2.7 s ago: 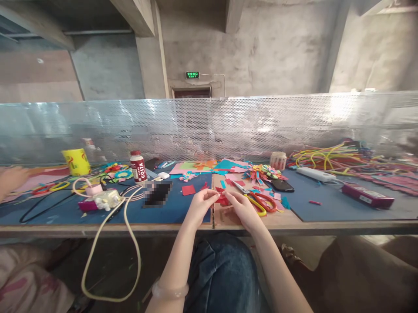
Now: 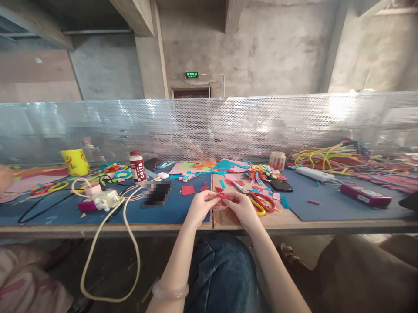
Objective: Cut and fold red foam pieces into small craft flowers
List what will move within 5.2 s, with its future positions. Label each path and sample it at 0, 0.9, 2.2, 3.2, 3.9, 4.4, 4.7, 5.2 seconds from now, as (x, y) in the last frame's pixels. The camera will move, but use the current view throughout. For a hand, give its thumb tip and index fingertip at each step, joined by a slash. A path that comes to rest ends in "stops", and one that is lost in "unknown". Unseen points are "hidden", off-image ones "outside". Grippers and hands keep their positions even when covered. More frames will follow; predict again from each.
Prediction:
left hand: (221, 198)/(220, 196) (221, 198)/(220, 197) (220, 199)/(221, 197) (223, 202)/(221, 190) (222, 201)/(220, 189) (217, 196)/(213, 186) (219, 196)/(219, 192) (219, 195)/(219, 196)

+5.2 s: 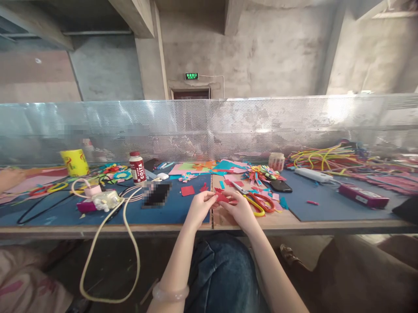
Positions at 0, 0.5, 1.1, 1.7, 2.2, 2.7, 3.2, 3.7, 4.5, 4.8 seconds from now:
right hand: (221, 201)/(221, 193) (220, 200)/(215, 196) (226, 201)/(221, 199) (224, 199)/(221, 198) (228, 200)/(222, 197) (225, 197)/(221, 196) (226, 198)/(223, 197) (225, 199)/(223, 198) (223, 198)/(222, 202) (224, 199)/(223, 203)

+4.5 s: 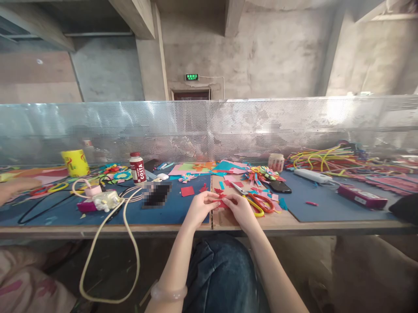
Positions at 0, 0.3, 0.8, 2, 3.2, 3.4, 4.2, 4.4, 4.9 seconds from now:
left hand: (222, 202)/(220, 198) (223, 203)/(222, 202) (221, 199)/(219, 202) (221, 197)/(221, 197) (217, 195)/(217, 194) (220, 197)/(219, 194) (220, 197)/(218, 195) stops

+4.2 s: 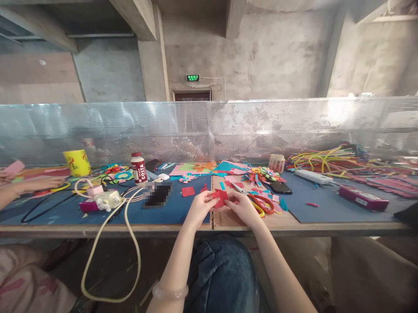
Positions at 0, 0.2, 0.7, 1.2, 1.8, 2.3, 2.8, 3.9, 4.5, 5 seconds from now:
left hand: (220, 198)/(219, 195) (218, 196)/(217, 195) (218, 196)/(219, 194) (218, 197)/(219, 194) (218, 197)/(216, 198) (218, 197)/(216, 197) (220, 199)/(220, 199) (225, 205)/(225, 199) (226, 204)/(226, 199) (222, 196)/(227, 198)
right hand: (226, 200)/(223, 200) (226, 201)/(222, 199) (223, 200)/(221, 201) (222, 204)/(222, 209) (223, 202)/(221, 206) (222, 203)/(222, 210) (225, 200)/(224, 205) (227, 198)/(229, 203) stops

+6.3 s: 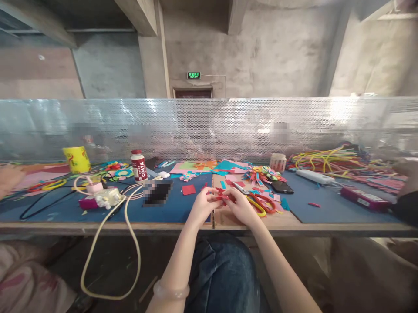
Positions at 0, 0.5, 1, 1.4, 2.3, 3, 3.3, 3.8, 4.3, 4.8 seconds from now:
left hand: (225, 200)/(219, 193) (221, 196)/(216, 193) (220, 192)/(225, 198) (225, 196)/(227, 203) (225, 195)/(229, 199) (227, 198)/(228, 204) (228, 198)/(227, 204) (226, 197)/(225, 203) stops
right hand: (224, 198)/(222, 199) (222, 191)/(219, 192) (226, 196)/(224, 197) (226, 199)/(224, 202) (228, 198)/(229, 204) (229, 201)/(227, 204) (229, 200)/(225, 202) stops

